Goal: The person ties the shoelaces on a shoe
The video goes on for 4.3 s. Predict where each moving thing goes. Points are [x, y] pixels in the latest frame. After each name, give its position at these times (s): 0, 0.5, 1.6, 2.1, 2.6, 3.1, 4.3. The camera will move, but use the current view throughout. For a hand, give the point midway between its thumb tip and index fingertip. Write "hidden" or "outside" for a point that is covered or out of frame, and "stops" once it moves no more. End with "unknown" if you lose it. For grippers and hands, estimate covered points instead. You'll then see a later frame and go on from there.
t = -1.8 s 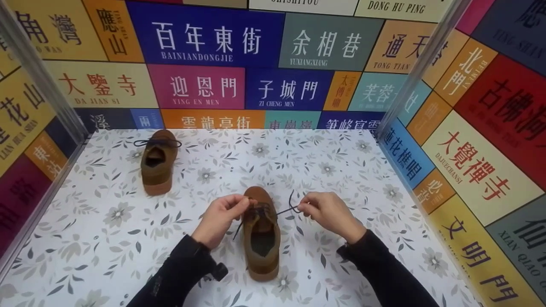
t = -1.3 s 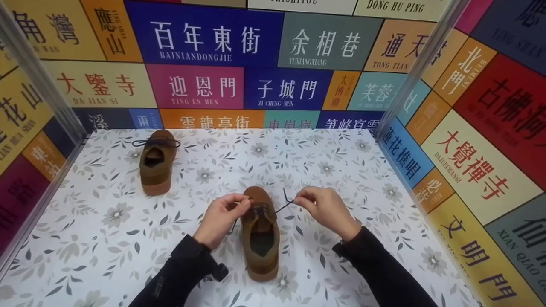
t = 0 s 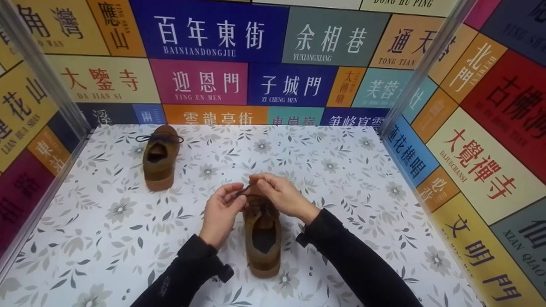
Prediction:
dark shoelace: [258, 198] [259, 199] [261, 202] [262, 202] [272, 199] [270, 192] [268, 197]
left hand: [250, 187] [257, 188] [260, 192] [261, 191] [250, 186] [276, 190] [270, 189]
right hand: [258, 177] [265, 185] [272, 195] [271, 192] [301, 162] [272, 171] [277, 206]

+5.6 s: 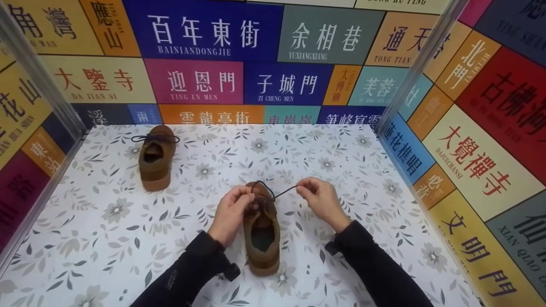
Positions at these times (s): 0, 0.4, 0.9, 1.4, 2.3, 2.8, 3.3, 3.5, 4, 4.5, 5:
dark shoelace: [266, 197] [261, 206] [260, 211] [260, 210] [259, 212] [263, 208] [265, 207] [265, 206] [266, 200] [262, 200] [260, 204]
left hand: [260, 191] [228, 186] [193, 207] [254, 214] [230, 211] [255, 190] [262, 188] [261, 189] [263, 194] [259, 195] [259, 197]
right hand: [301, 185] [329, 191] [327, 204] [277, 206] [298, 210] [299, 203] [297, 195] [295, 192] [278, 180] [261, 178] [261, 194]

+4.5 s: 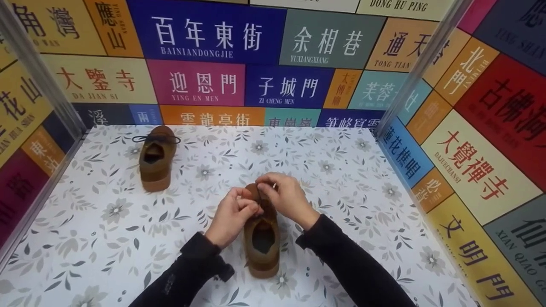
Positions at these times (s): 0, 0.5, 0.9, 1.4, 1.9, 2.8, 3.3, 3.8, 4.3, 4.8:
right hand: [262, 180] [262, 195] [265, 190] [269, 185] [273, 186] [271, 202] [279, 212] [288, 219] [276, 199] [272, 203]

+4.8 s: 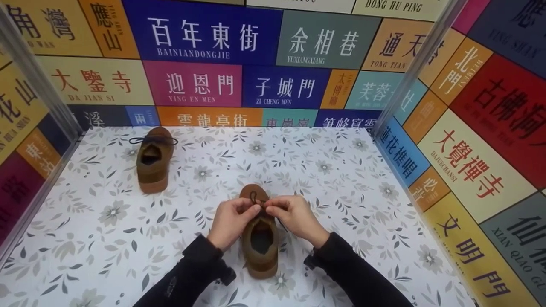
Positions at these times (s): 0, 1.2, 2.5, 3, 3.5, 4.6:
left hand: [266, 201] [262, 201] [237, 209] [238, 205] [246, 206] [259, 202]
right hand: [270, 203] [275, 192] [294, 208] [296, 191] [271, 213] [294, 213]

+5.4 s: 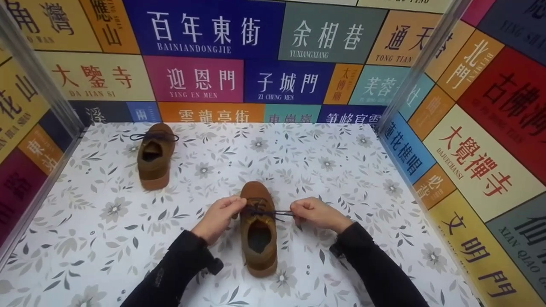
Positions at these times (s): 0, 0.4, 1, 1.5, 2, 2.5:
brown suede shoe: [258, 229] [258, 229] [258, 229] [259, 225] [250, 204] [193, 152]
dark shoelace: [261, 212] [260, 213] [263, 211] [261, 210] [253, 186] [194, 134]
left hand: [249, 203] [244, 202] [259, 215] [272, 259] [253, 226] [207, 167]
right hand: [301, 210] [306, 209] [305, 195] [301, 211] [301, 216] [301, 217]

